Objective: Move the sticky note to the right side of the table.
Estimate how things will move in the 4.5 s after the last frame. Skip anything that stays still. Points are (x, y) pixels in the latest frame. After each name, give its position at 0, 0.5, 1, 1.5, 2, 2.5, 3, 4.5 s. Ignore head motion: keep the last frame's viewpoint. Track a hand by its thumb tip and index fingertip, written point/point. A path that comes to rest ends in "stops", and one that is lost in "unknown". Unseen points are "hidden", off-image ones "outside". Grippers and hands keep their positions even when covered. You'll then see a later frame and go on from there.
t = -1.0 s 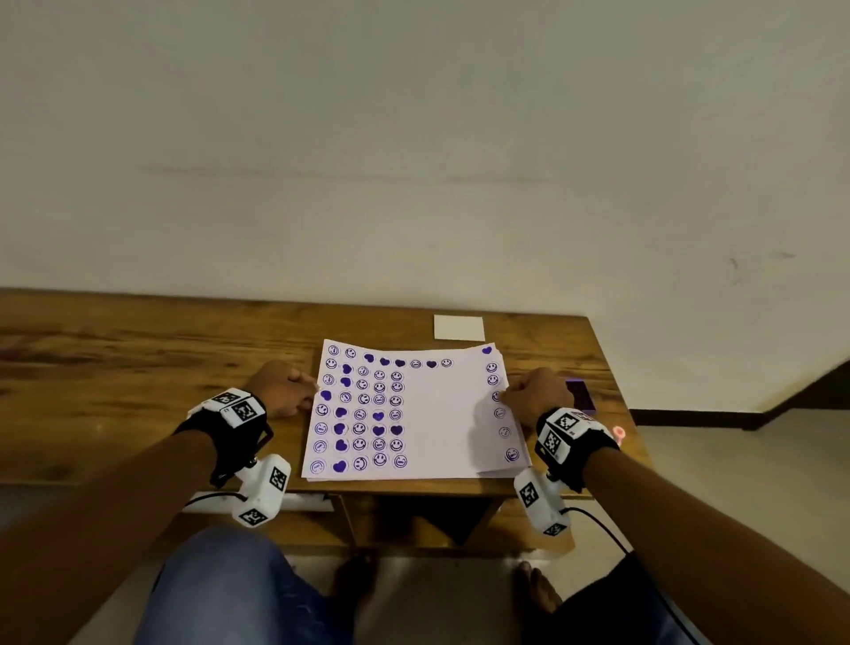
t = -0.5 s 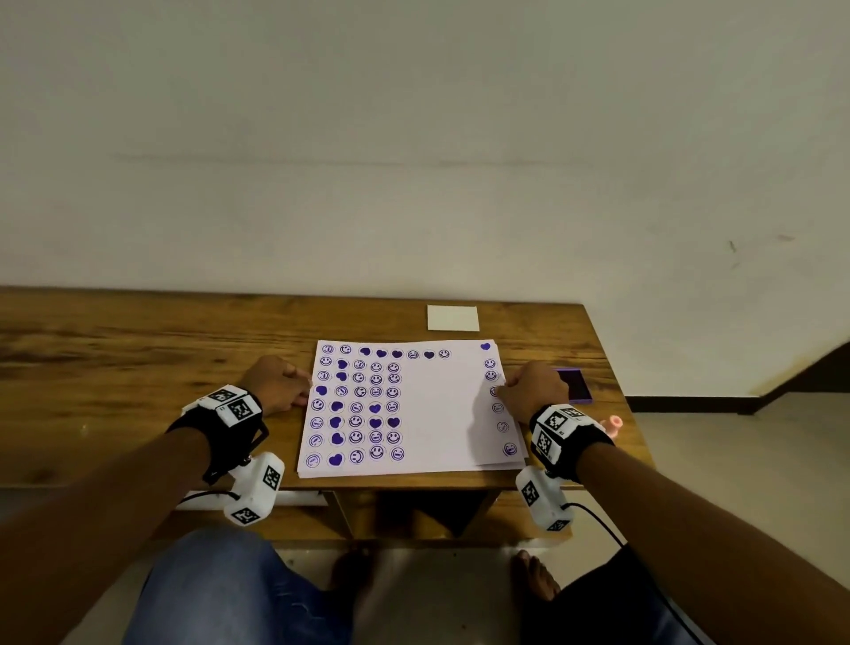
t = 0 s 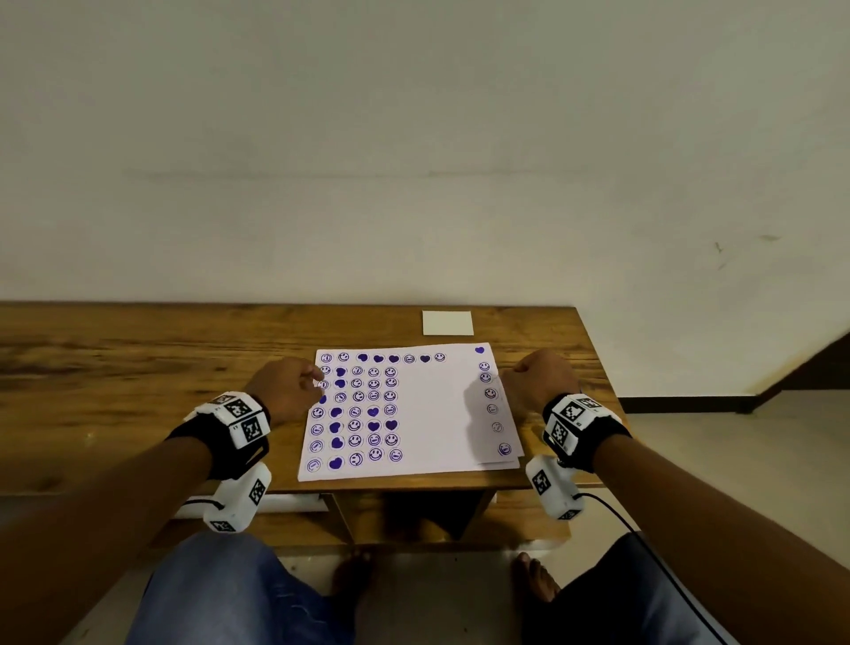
small white rectangular card (sticky note): (448, 323) (448, 323) (440, 323) (441, 321) (530, 319) (551, 380) (545, 382) (556, 385)
left hand: (321, 389)/(321, 378) (429, 401)/(421, 379) (442, 427)/(437, 386) (442, 423)/(440, 385) (443, 423)/(436, 385) (498, 395)/(490, 364) (524, 410)/(522, 385) (543, 412)/(534, 370)
right hand: (500, 373)/(512, 395) (489, 342)/(503, 351) (418, 319)/(453, 304) (419, 321)/(447, 307) (508, 323)/(536, 308) (527, 382)/(561, 366) (520, 388)/(556, 373) (578, 387)/(574, 379)

